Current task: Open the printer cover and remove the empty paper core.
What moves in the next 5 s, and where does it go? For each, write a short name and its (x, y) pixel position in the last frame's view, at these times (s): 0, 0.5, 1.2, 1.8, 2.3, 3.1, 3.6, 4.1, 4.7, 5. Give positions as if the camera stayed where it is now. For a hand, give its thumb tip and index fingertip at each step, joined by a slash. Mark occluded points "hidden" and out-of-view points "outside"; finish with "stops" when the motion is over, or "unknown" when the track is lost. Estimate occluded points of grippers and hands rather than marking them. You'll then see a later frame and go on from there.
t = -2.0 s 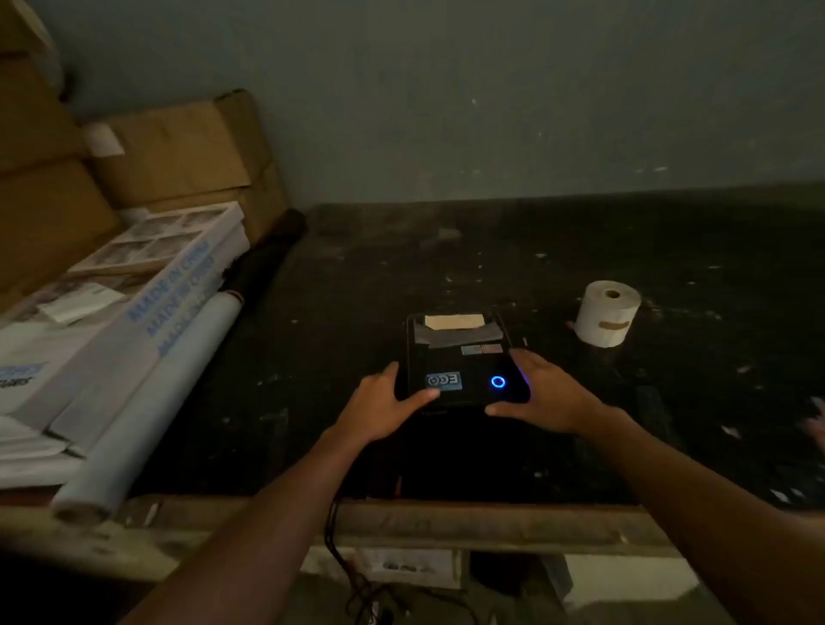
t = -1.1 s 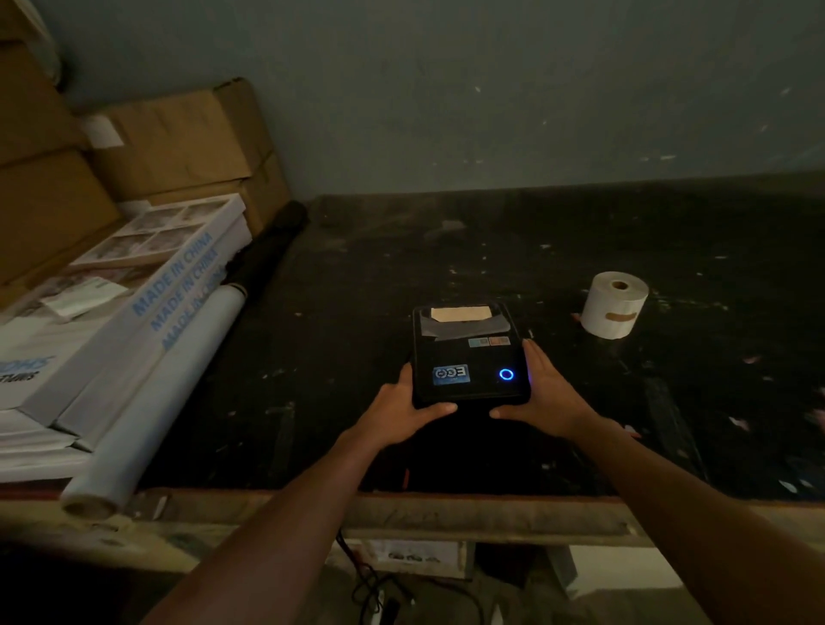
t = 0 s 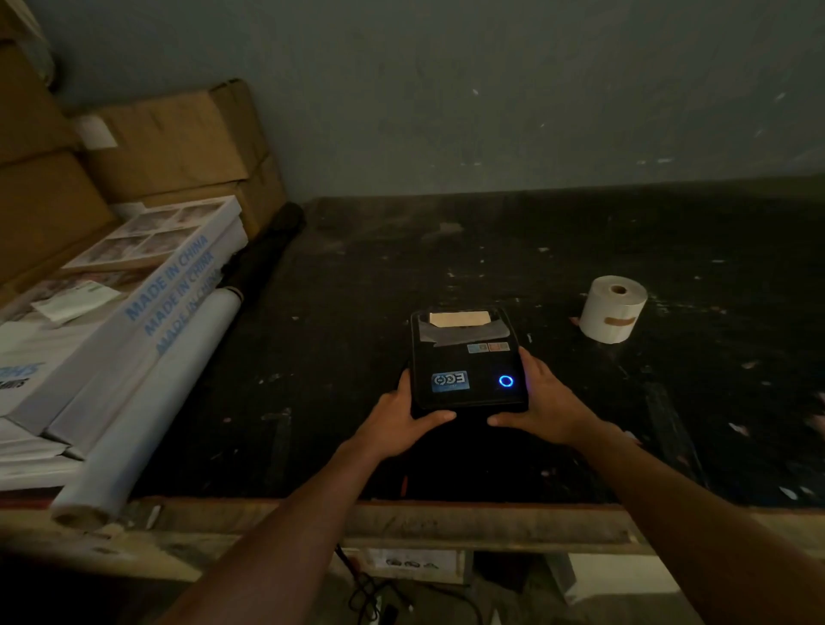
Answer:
black printer cover: (467, 360) (467, 359) (469, 320) (456, 273) (453, 264) stops
empty cardboard core: hidden hidden (462, 357) (462, 357) (462, 357) (462, 357) (462, 345) (487, 322) (573, 343) (622, 341)
black roll holder spindle: hidden hidden hidden hidden hidden hidden (484, 338) (515, 316) (607, 338) (658, 338)
black holder end plate: hidden hidden hidden hidden hidden hidden (430, 336) (450, 311) (532, 331) (574, 334)
left hand: (459, 412)/(428, 362) (459, 413)/(414, 356) (446, 304)/(402, 295) (435, 246)/(406, 236) (424, 230)/(404, 226) (438, 344)/(426, 318) (436, 335)/(430, 314) (457, 301)/(450, 282) (542, 327)/(528, 301) (584, 321)/(558, 309)
right hand: (489, 423)/(515, 345) (487, 423)/(513, 344) (485, 322)/(532, 282) (469, 256)/(499, 225) (464, 231)/(490, 216) (479, 348)/(494, 317) (488, 335)/(488, 313) (515, 307)/(522, 284) (607, 327)/(608, 307) (660, 326)/(661, 315)

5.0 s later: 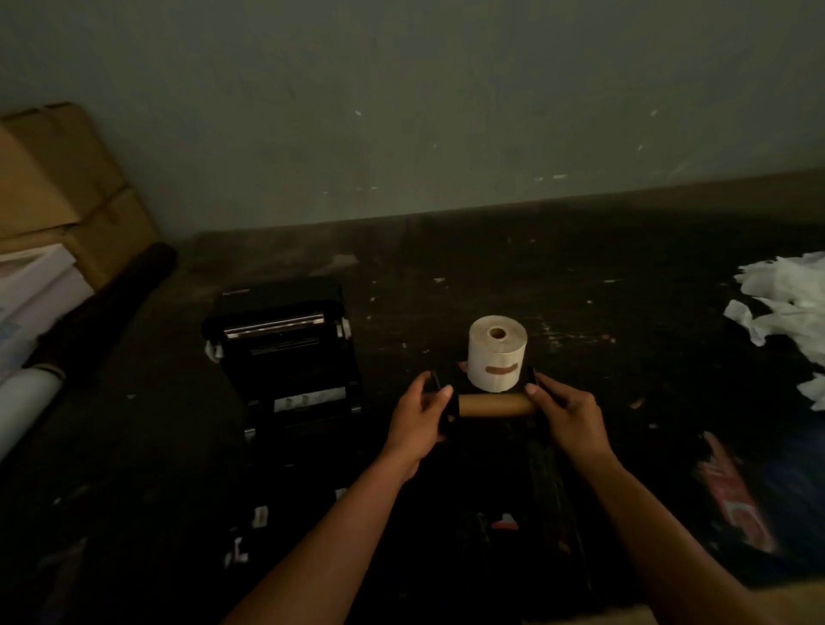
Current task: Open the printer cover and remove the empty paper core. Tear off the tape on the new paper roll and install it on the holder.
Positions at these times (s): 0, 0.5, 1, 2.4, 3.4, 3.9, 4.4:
empty cardboard core: (495, 405) (504, 428) (492, 419) (462, 440) (478, 435) (476, 442) (476, 442)
black roll holder spindle: (530, 399) (536, 417) (521, 403) (529, 423) (526, 430) hidden hidden
black holder end plate: (441, 402) (448, 436) (444, 428) hidden hidden hidden hidden
left hand: (448, 386)/(426, 369) (446, 432)/(417, 418) (466, 419)/(439, 395) (453, 444)/(412, 408) (486, 463)/(488, 415) (483, 369)/(441, 355) (469, 353)/(457, 359)
right hand: (528, 388)/(533, 370) (533, 403)/(536, 391) (516, 396)/(516, 380) (550, 396)/(547, 393) (538, 428)/(537, 416) (508, 358)/(508, 328) (482, 358)/(480, 325)

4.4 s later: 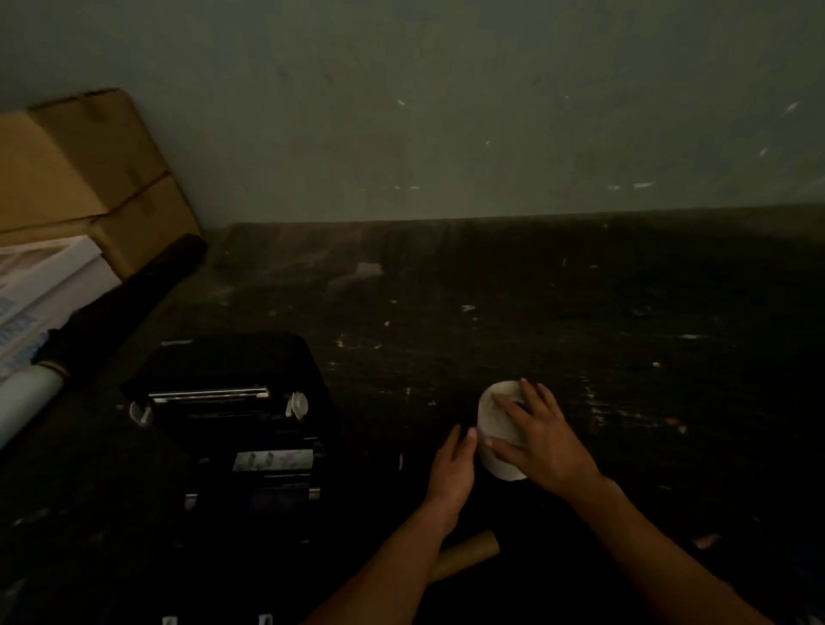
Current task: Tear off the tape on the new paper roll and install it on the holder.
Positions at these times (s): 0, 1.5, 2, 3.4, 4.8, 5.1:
white paper roll: (508, 429) (531, 438) (501, 432) (485, 427) (469, 460) (475, 465)
brown tape strip: hidden (543, 453) (522, 449) (540, 466) (550, 503) (550, 509)
left hand: (474, 425)/(463, 423) (544, 423)/(474, 374) (514, 416)/(439, 373) (485, 403)/(418, 378) (484, 456)/(421, 396) (496, 466)/(423, 396)
right hand: (487, 440)/(495, 390) (564, 415)/(569, 397) (523, 432)/(519, 407) (536, 468)/(529, 470) (565, 493)/(578, 476) (568, 566)/(594, 521)

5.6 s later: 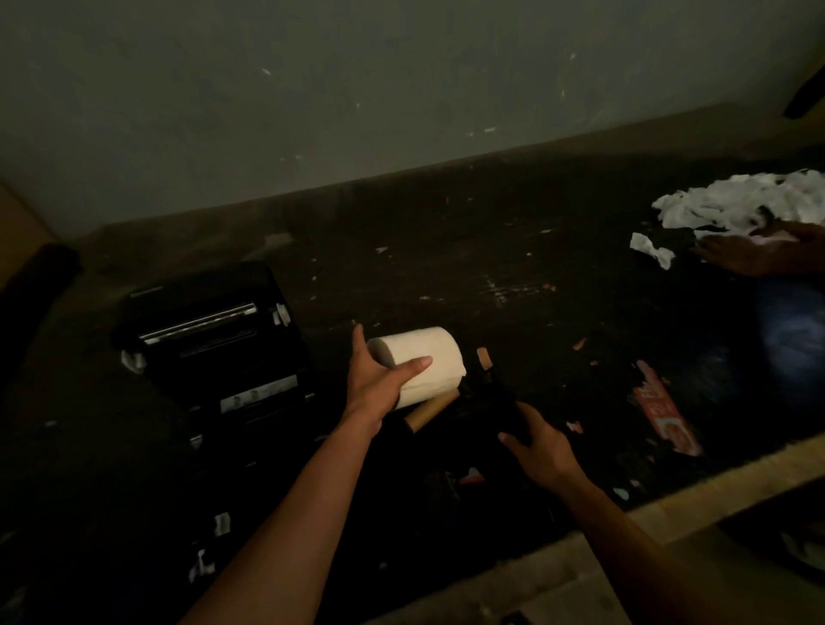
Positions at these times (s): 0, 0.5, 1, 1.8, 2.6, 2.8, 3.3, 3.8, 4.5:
white paper roll: (419, 366) (420, 374) (420, 345) (417, 311) (428, 307) (429, 313) (446, 312) (461, 329) (461, 345)
black roll holder spindle: (511, 414) (500, 388) (517, 349) (502, 270) (467, 288) (468, 294) (487, 300) (503, 319) (503, 337)
left hand: (431, 356)/(359, 323) (425, 367)/(358, 337) (419, 331)/(370, 318) (401, 300)/(382, 288) (415, 298)/(402, 284) (413, 302)/(395, 289) (447, 307)/(395, 275) (454, 320)/(399, 292) (413, 429)/(369, 390)
right hand: (501, 433)/(517, 404) (496, 384)/(508, 374) (516, 353)/(522, 335) (518, 258)/(543, 220) (468, 277)/(469, 250) (465, 281)/(466, 257) (461, 291)/(464, 252) (475, 312)/(473, 281) (474, 326)/(473, 308)

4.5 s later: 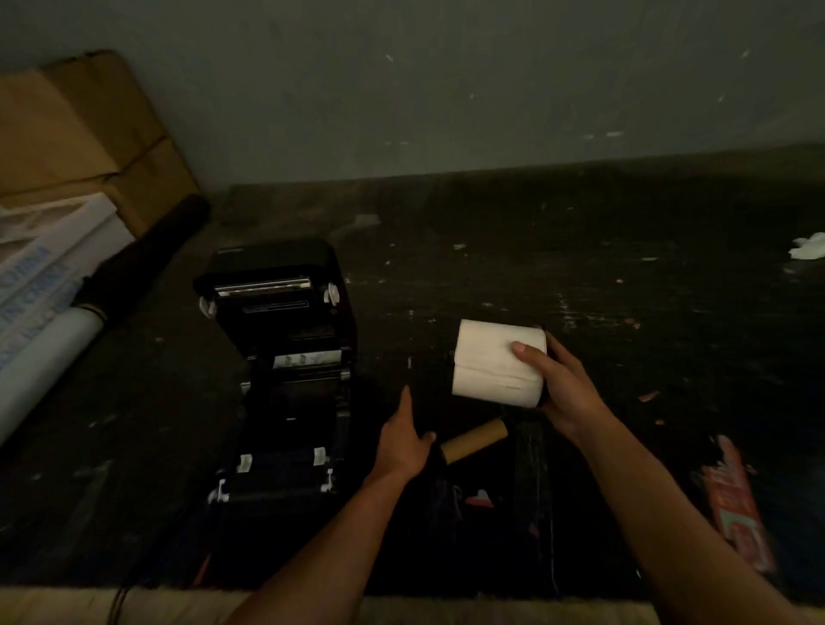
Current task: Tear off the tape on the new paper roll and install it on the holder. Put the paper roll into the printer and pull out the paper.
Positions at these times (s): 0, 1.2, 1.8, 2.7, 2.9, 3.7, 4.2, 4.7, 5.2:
white paper roll: (499, 363) (499, 366) (497, 350) (480, 340) (478, 338) (419, 357) (301, 388) (272, 393) (281, 389)
black roll holder spindle: (547, 367) (544, 367) (543, 352) (522, 335) (520, 334) (463, 348) (337, 377) (307, 381) (317, 379)
black holder end plate: (433, 456) (419, 395) (428, 353) (432, 339) (430, 338) (369, 363) (242, 401) (218, 407) (232, 395)
left hand: (435, 432)/(403, 383) (427, 389)/(406, 366) (423, 354)/(420, 329) (424, 333)/(427, 313) (425, 335)/(428, 317) (388, 340)/(393, 337) (259, 373)/(252, 352) (232, 382)/(223, 361) (250, 377)/(240, 356)
right hand: (512, 348)/(525, 328) (508, 349)/(524, 331) (505, 335)/(523, 318) (487, 323)/(504, 302) (485, 323)/(501, 301) (455, 318)/(456, 305) (339, 355)/(337, 358) (316, 368)/(306, 350) (327, 379)/(317, 343)

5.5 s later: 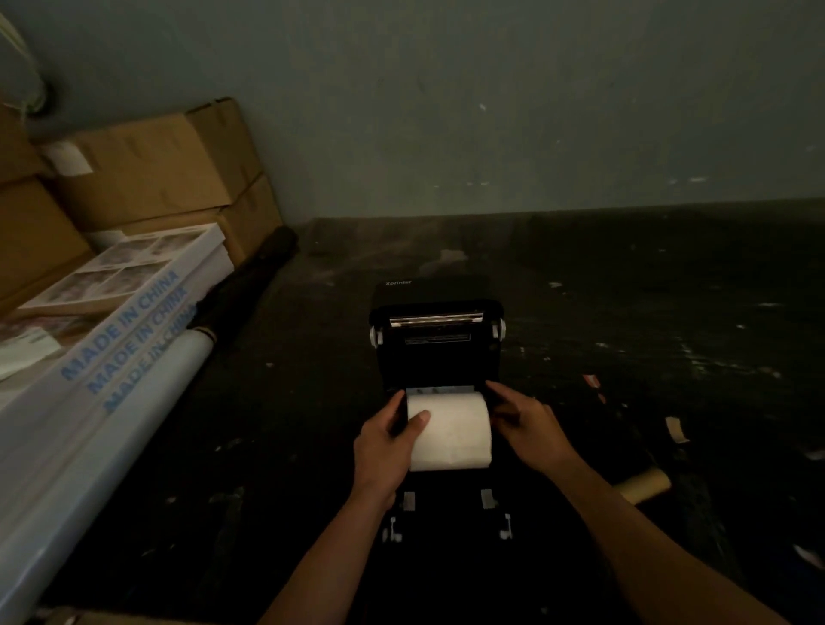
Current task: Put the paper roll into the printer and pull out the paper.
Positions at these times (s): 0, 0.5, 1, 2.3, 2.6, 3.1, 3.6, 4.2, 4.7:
white paper roll: (449, 430) (448, 436) (451, 443) stops
black roll holder spindle: (492, 427) (489, 430) (494, 441) stops
black holder end plate: (405, 428) (401, 434) (406, 438) (403, 441) stops
left hand: (425, 411)/(403, 388) (422, 417)/(401, 396) (426, 410)/(406, 392) (425, 427)/(416, 423) (422, 435)/(406, 419) (422, 463)/(401, 431) (414, 464)/(401, 425) (419, 486)/(404, 432) (414, 489)/(409, 446)
right hand: (496, 421)/(485, 381) (500, 428)/(477, 383) (501, 434)/(483, 394) (496, 444)/(498, 407) (492, 436)/(503, 417) (477, 459)/(503, 439) (477, 459)/(497, 438) (477, 481)/(491, 441) (478, 480)/(493, 444)

